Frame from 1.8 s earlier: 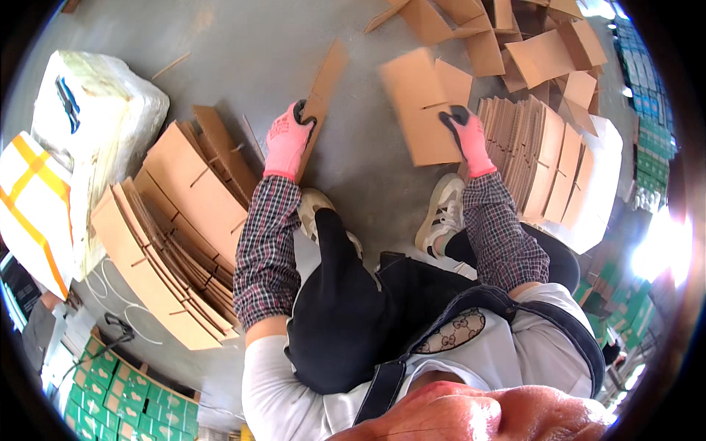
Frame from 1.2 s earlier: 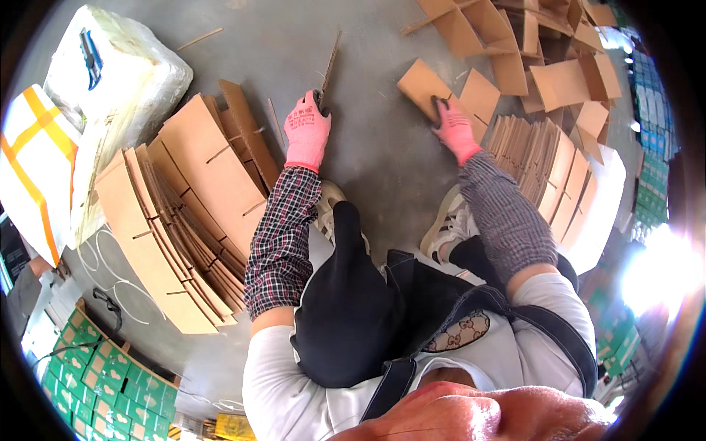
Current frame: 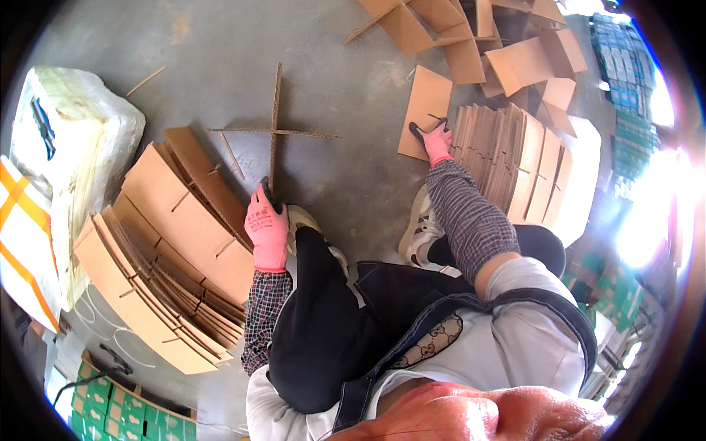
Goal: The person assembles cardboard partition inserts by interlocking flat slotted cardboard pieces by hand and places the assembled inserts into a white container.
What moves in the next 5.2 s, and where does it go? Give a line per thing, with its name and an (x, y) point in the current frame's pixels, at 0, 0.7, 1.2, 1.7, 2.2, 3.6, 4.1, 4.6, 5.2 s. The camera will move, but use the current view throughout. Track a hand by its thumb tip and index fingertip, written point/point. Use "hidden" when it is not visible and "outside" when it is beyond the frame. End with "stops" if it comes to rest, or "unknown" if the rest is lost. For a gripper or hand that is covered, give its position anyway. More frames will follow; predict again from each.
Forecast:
long slotted cardboard strip: (276, 132) (288, 73) (287, 113) (308, 124) hidden hidden hidden hidden hidden
short slotted cardboard piece: (275, 132) (263, 89) (290, 91) (317, 90) hidden hidden hidden hidden hidden
short slotted cardboard piece: (426, 112) (264, 152) (235, 205) (273, 163) hidden hidden hidden hidden hidden
long slotted cardboard strip: (210, 180) (210, 180) (210, 180) (210, 180) (211, 190) (316, 138) (310, 86) (335, 100) (339, 114)
short slotted cardboard piece: hidden hidden hidden hidden hidden (359, 136) (362, 55) (314, 110) (338, 107)
left hand: (291, 195)/(264, 171) (287, 175)/(272, 166) (293, 175)/(282, 168) (267, 196)/(224, 180) (213, 188)/(186, 179) (315, 119)/(282, 101) (295, 112)/(286, 105) (317, 134)/(309, 125) (294, 170)/(289, 153)
right hand: (420, 123)/(454, 120) (308, 132)/(312, 82) (314, 191)/(288, 177) (320, 154)/(302, 136) (552, 79)/(570, 58) (370, 153)/(378, 126) (397, 105)/(395, 67) (340, 136)/(326, 117) (539, 167)/(546, 166)

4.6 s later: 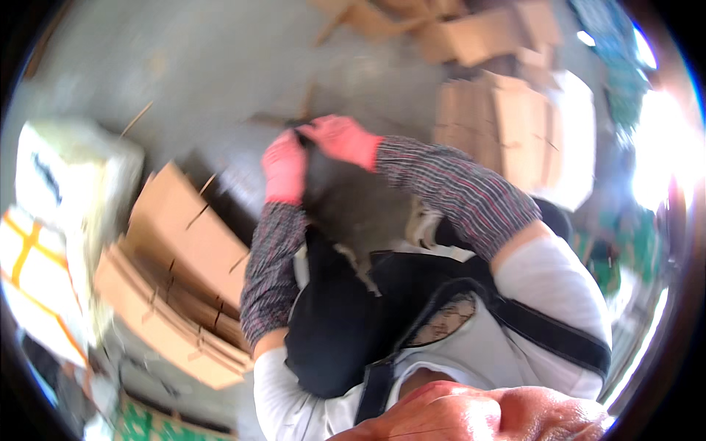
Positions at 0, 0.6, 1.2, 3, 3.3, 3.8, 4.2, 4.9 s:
long slotted cardboard strip: (306, 108) (310, 120) (320, 121) hidden hidden hidden hidden hidden
short slotted cardboard piece: (289, 121) (313, 114) (321, 113) hidden hidden hidden hidden hidden
short slotted cardboard piece: hidden (533, 138) (534, 77) hidden hidden hidden hidden hidden
long slotted cardboard strip: hidden hidden hidden (199, 209) (187, 239) (338, 133) (368, 118) (377, 132)
short slotted cardboard piece: hidden hidden hidden hidden (520, 131) (519, 125) (371, 136) (378, 129)
left hand: (298, 143)/(289, 137) (285, 181)/(276, 166) (298, 179)/(286, 165) (242, 228)/(196, 240) (186, 258)/(159, 248) (317, 163)/(307, 148) (362, 149)/(347, 130) (346, 185)/(335, 172)
right hand: (318, 141)/(301, 125) (524, 125)/(533, 122) (543, 98)/(547, 85) (531, 131)/(543, 104) (521, 146)/(540, 134) (526, 154)/(533, 134) (400, 170)/(383, 154) (487, 156)/(508, 137)

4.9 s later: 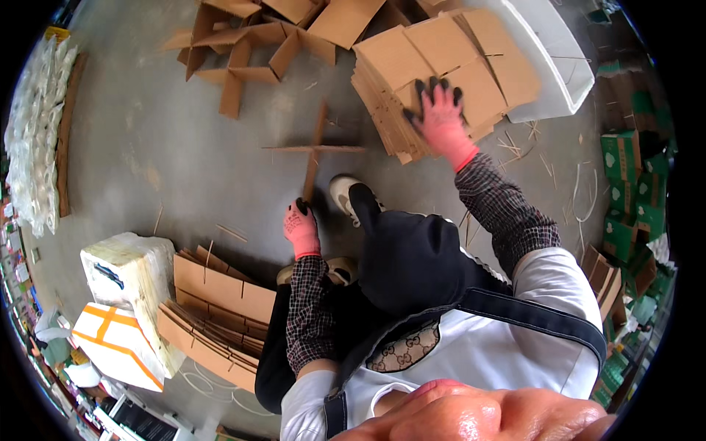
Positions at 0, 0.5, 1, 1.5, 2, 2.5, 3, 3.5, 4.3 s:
long slotted cardboard strip: (316, 152) (295, 151) (296, 137) (291, 141) hidden hidden hidden hidden hidden
short slotted cardboard piece: (316, 149) (295, 134) (297, 119) (290, 125) hidden hidden hidden hidden hidden
short slotted cardboard piece: (410, 77) (389, 85) (274, 173) (284, 174) hidden hidden hidden hidden hidden
long slotted cardboard strip: hidden hidden hidden hidden (210, 295) (184, 247) (279, 149) (282, 148) (297, 135)
short slotted cardboard piece: hidden hidden hidden hidden hidden (466, 66) (255, 152) (259, 171) (281, 152)
left hand: (308, 209)/(296, 201) (304, 209)/(290, 201) (303, 195)/(295, 185) (300, 193)/(285, 183) (243, 288)/(218, 306) (200, 260)/(189, 257) (289, 192)/(276, 182) (291, 196)/(278, 182) (307, 175)/(297, 161)
right hand: (407, 121)/(419, 87) (407, 122)/(414, 70) (311, 179)/(289, 170) (299, 176)/(285, 168) outside (482, 69)/(491, 48) (297, 157)/(275, 153) (287, 159)/(264, 160) (314, 152)/(291, 147)

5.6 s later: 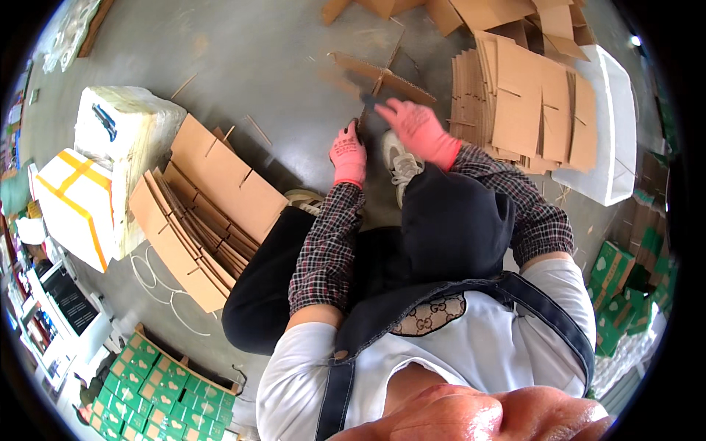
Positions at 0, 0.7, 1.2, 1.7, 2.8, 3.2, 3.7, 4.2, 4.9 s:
long slotted cardboard strip: (378, 84) (373, 73) (361, 31) hidden hidden hidden hidden hidden hidden
short slotted cardboard piece: (382, 77) (376, 65) outside hidden hidden hidden hidden hidden hidden
short slotted cardboard piece: (359, 93) (328, 114) hidden hidden hidden hidden hidden hidden hidden
long slotted cardboard strip: hidden hidden (202, 183) (217, 159) (353, 83) (362, 72) (367, 82) (339, 83) (328, 91)
short slotted cardboard piece: hidden hidden hidden (512, 89) (399, 31) (338, 83) (358, 79) (344, 70) (328, 69)
short slotted cardboard piece: hidden hidden hidden hidden hidden (502, 90) (502, 90) (485, 84) (334, 131)
left hand: (361, 139)/(352, 126) (348, 136)/(339, 129) (240, 155)/(227, 152) (223, 163)/(217, 161) (345, 115)/(327, 95) (348, 111)/(345, 105) (353, 122)/(333, 95) (333, 141)/(321, 125) (336, 140)/(330, 131)
right hand: (398, 123)/(377, 105) (359, 125)/(340, 114) (438, 6)/outside (494, 126)/(505, 100) (440, 69)/(440, 39) (374, 112)/(350, 93) (367, 103)/(367, 68) (485, 116)/(510, 94) (346, 151)/(318, 146)

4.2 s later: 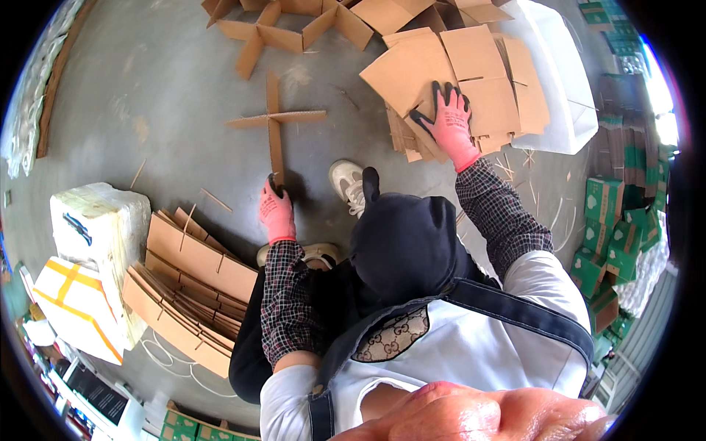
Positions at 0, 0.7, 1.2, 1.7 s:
short slotted cardboard piece: (276, 118) (262, 120) (258, 105) hidden
short slotted cardboard piece: (414, 86) (277, 187) (261, 165) hidden
left hand: (286, 190)/(270, 177) (289, 187)/(282, 179) (262, 189)/(262, 175) (311, 178)/(307, 170)
right hand: (423, 119)/(442, 87) (295, 201)/(269, 204) (288, 151)/(270, 143) outside

